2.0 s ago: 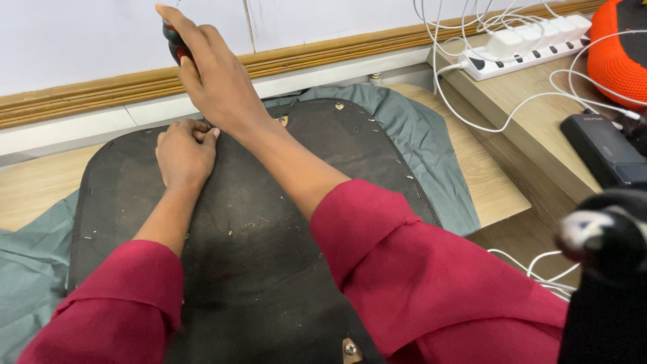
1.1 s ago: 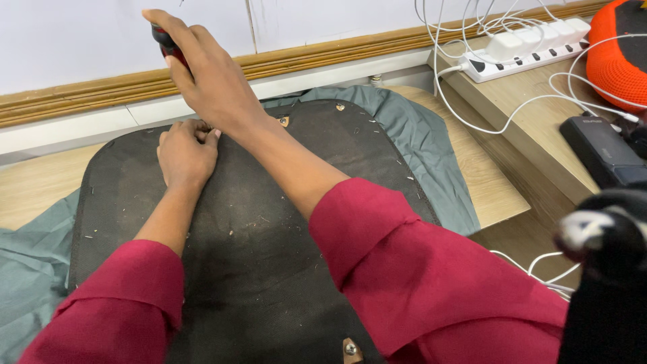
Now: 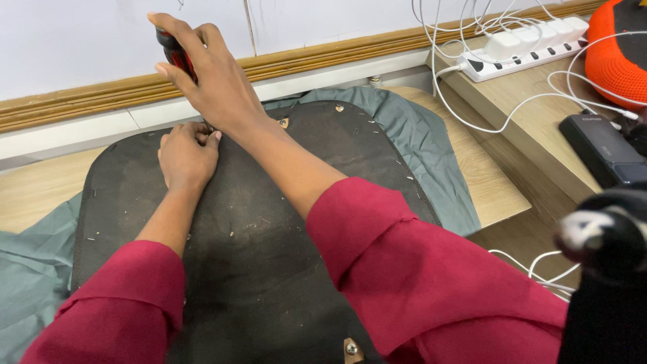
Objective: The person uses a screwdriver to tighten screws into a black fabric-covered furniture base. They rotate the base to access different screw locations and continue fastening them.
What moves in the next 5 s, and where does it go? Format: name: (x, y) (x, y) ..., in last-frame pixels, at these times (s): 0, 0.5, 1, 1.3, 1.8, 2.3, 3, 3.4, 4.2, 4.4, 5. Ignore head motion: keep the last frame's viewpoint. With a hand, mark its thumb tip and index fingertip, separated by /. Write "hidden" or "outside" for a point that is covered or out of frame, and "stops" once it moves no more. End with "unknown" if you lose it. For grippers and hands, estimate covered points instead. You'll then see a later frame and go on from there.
black and red screwdriver: (181, 62) (178, 55) (284, 125) (286, 152) (284, 158) (287, 159) (285, 164) stops
left hand: (217, 136)/(208, 133) (217, 137)/(209, 134) (216, 137)/(214, 131) (219, 135)/(208, 136) (223, 130)/(211, 137) (219, 133)/(217, 131) (222, 133)/(216, 131) (224, 134)/(218, 129) (224, 134)/(221, 130) (224, 134)/(212, 136) (225, 136)/(214, 136)
right hand: (166, 67)/(158, 17) (176, 63)/(161, 19) (311, 92)/(331, 75) (297, 113)/(309, 93) (291, 122)/(303, 103) (294, 121)/(305, 102) (288, 125)/(301, 106) stops

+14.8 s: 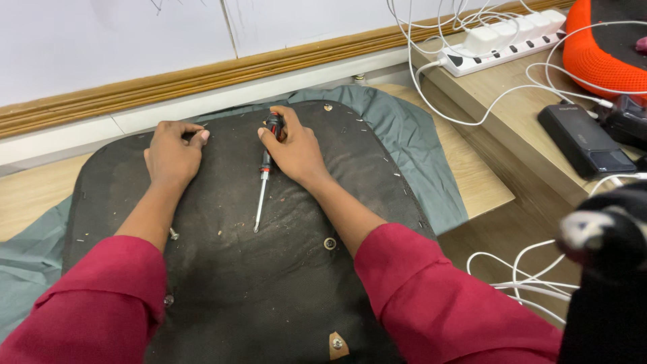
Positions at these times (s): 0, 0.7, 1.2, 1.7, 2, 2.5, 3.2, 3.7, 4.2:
left hand: (205, 135)/(200, 135) (206, 135)/(198, 139) (208, 133)/(196, 122) (210, 135)/(199, 137) (208, 139)/(201, 137) (208, 134)/(197, 140) (208, 134)/(195, 140) (208, 133)/(192, 122) (208, 135)/(199, 138)

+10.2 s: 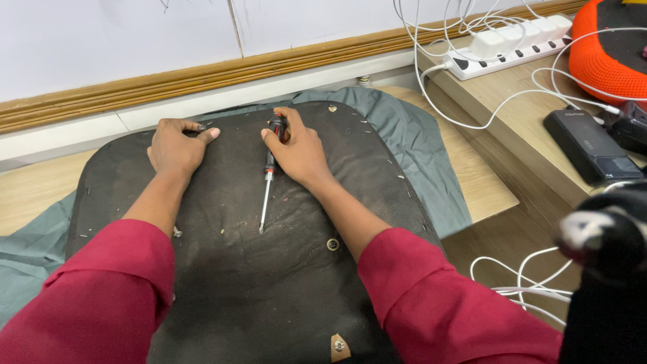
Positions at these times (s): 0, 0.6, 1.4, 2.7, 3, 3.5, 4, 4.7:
black and red screwdriver: (269, 171) (267, 169) (263, 167) (261, 171) (265, 169) (264, 193) stops
black bolt: (201, 129) (204, 127) (203, 129) (226, 152) (217, 174) hidden hidden (222, 155)
left hand: (216, 136)/(201, 137) (214, 133)/(199, 131) (215, 134)/(201, 137) (224, 144)/(217, 141) (202, 143)/(201, 141) (221, 158)/(212, 152) (222, 162)/(214, 157) (215, 139)/(223, 131)
right hand: (266, 133)/(278, 113) (267, 132)/(281, 111) (266, 134)/(280, 113) (267, 133)/(279, 113) (267, 131)/(279, 111) (273, 129)/(276, 129) (338, 107)/(316, 110) (230, 175)/(226, 145)

